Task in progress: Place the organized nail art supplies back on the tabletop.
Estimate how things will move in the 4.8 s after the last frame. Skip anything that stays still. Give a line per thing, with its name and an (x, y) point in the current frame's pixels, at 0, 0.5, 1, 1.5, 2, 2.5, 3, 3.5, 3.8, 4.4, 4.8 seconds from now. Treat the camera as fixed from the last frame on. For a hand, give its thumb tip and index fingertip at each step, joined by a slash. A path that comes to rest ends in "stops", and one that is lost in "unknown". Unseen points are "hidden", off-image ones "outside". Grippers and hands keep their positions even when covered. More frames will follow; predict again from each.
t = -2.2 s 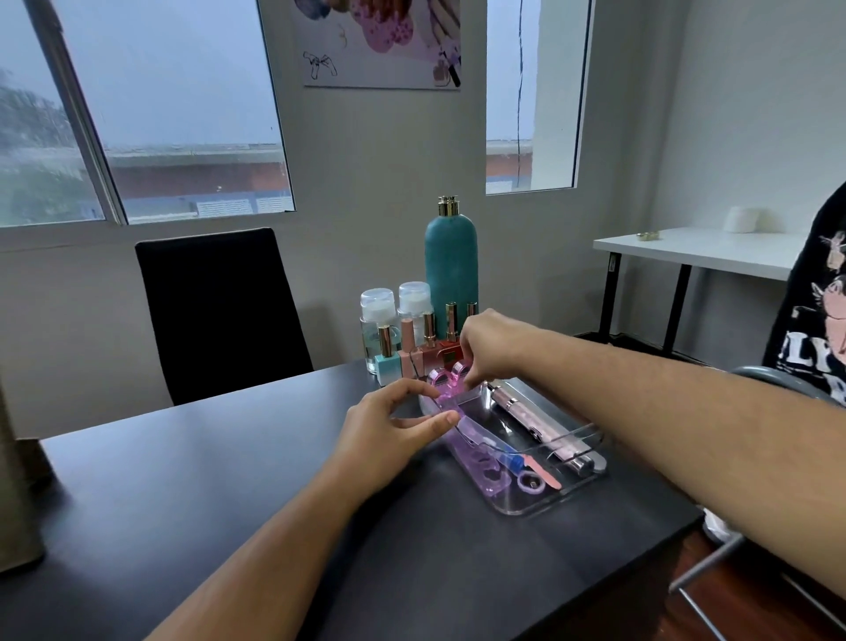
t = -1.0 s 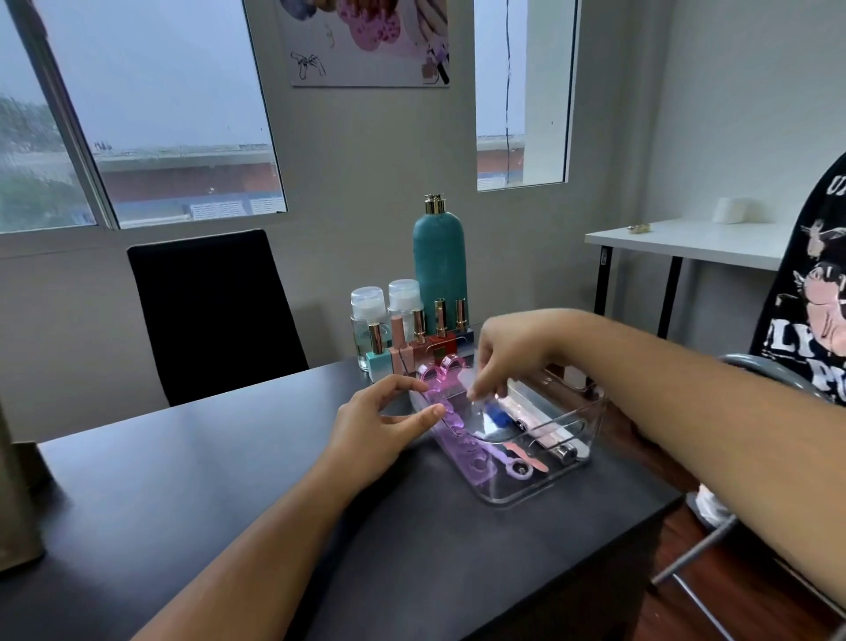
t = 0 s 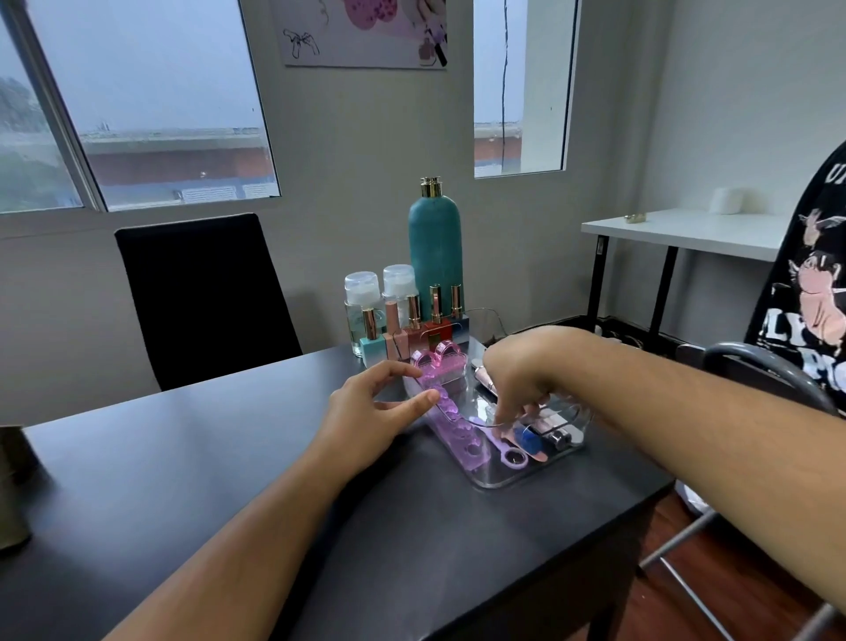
purple toe separator: (461, 436) (460, 436) (460, 397) (476, 431) (470, 422) (474, 389) (491, 369) (470, 367) stops
purple toe separator: (452, 435) (451, 436) (449, 393) (463, 431) (459, 422) (456, 386) (464, 360) (445, 388) (440, 399) (446, 403) (444, 411)
left hand: (441, 397)/(428, 373) (439, 396)/(426, 374) (438, 397)/(428, 374) (437, 395)/(425, 372) (438, 396)/(426, 372) (424, 350)/(424, 336) (434, 344)/(427, 351) (424, 358)/(424, 365) (427, 363)/(425, 367) (432, 366)/(414, 380) (438, 376)/(427, 369)
right hand: (491, 431)/(523, 416) (438, 401)/(452, 407) (452, 383)/(467, 385) (456, 403)/(462, 409) (452, 394)/(457, 402) (468, 375)/(471, 382) (482, 351)/(478, 362) (461, 347)/(462, 357) stops

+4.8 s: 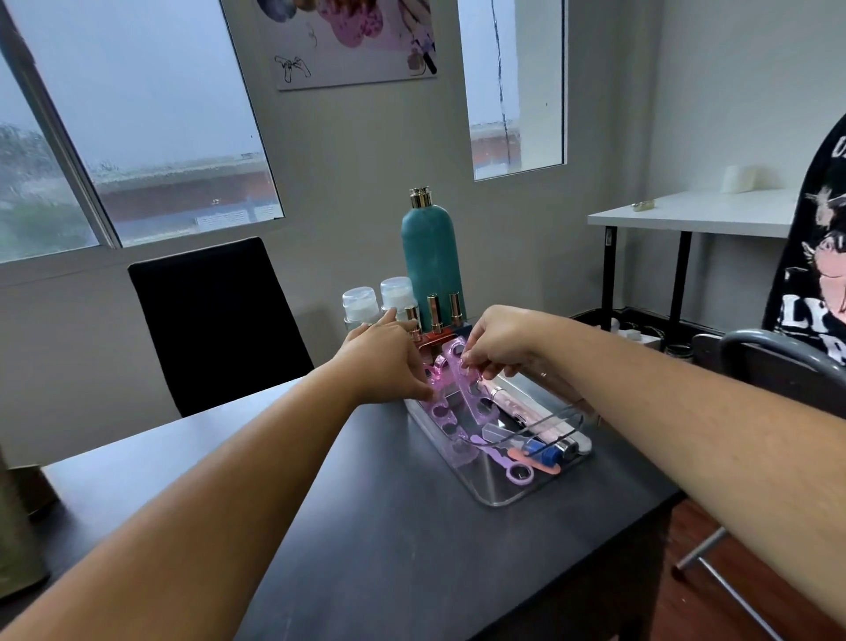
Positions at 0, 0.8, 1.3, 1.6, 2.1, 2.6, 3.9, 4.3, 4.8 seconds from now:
purple toe separator: (469, 382) (466, 382) (465, 395) (465, 391) (473, 409) (464, 423) (466, 424) (461, 424) (458, 422)
clear tube with blue cap: (524, 445) (524, 445) (524, 445) (524, 445) (524, 445) (524, 445) (493, 414) stops
left hand: (439, 389)/(428, 382) (442, 384)/(432, 379) (442, 411)/(432, 404) stops
right hand: (463, 359)/(464, 372) (459, 358)/(460, 370) (469, 372)/(468, 385) (476, 368)/(472, 379) (460, 392)/(474, 396) (460, 409)/(468, 401) (468, 396)/(489, 395) (481, 409)/(500, 400) (474, 398)/(490, 388)

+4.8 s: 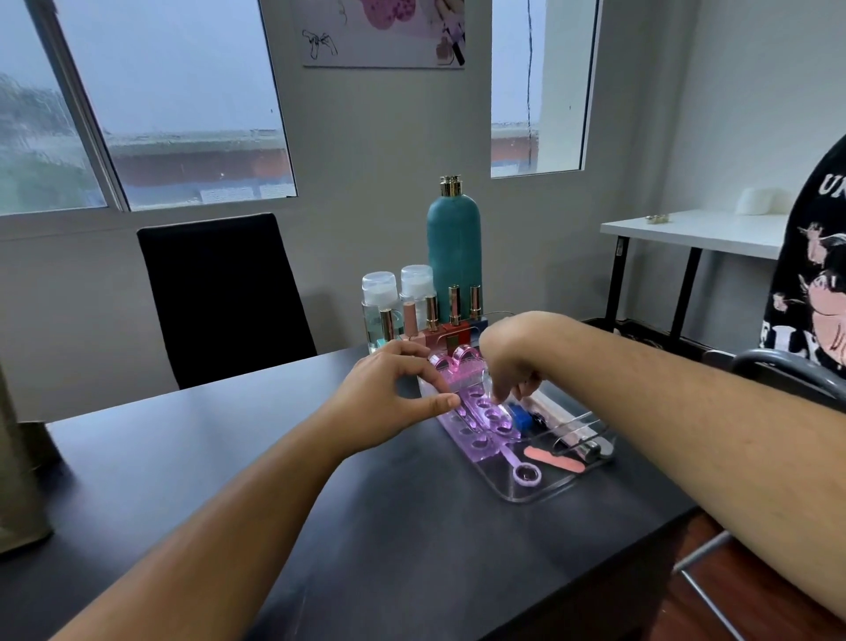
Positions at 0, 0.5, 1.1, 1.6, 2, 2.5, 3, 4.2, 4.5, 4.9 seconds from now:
lilac ring-ended nail tool: (517, 464) (517, 464) (509, 460) (516, 466) (523, 472) (531, 470) (525, 467) (532, 451) (535, 393) (532, 410)
right hand: (493, 392)/(508, 384) (527, 427)/(507, 398) (502, 439)/(481, 412) (493, 462)/(520, 443) (505, 475)/(531, 455) (503, 473)/(526, 443) (498, 462)/(525, 435) (535, 463)/(551, 452) (533, 389)/(544, 384) (543, 398)/(545, 399)

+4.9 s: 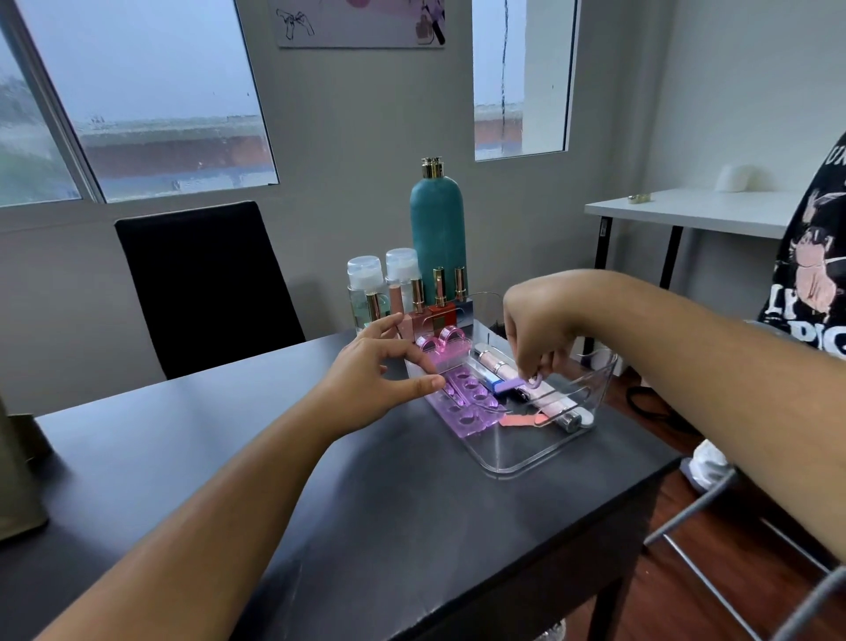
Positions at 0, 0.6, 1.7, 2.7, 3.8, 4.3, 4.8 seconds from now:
clear plastic tray: (506, 400) (509, 398) (509, 398) (509, 396) (508, 392) (502, 388) (493, 382)
lilac ring-ended nail tool: (516, 383) (533, 381) (605, 333) (542, 444) stops
small pink nail file: (524, 419) (524, 419) hidden (517, 410) (521, 442) stops
left hand: (451, 385)/(444, 375) (477, 383)/(475, 402) (515, 411)/(519, 408) (492, 405)/(495, 399) (521, 435)/(493, 421) (447, 331)/(421, 329) (444, 374)/(413, 355)
right hand: (525, 371)/(528, 373) (531, 373)/(536, 373) (576, 329)/(577, 336) (541, 350)/(532, 348) (543, 364)/(539, 351) (535, 351)/(535, 320) (578, 342)/(556, 347)

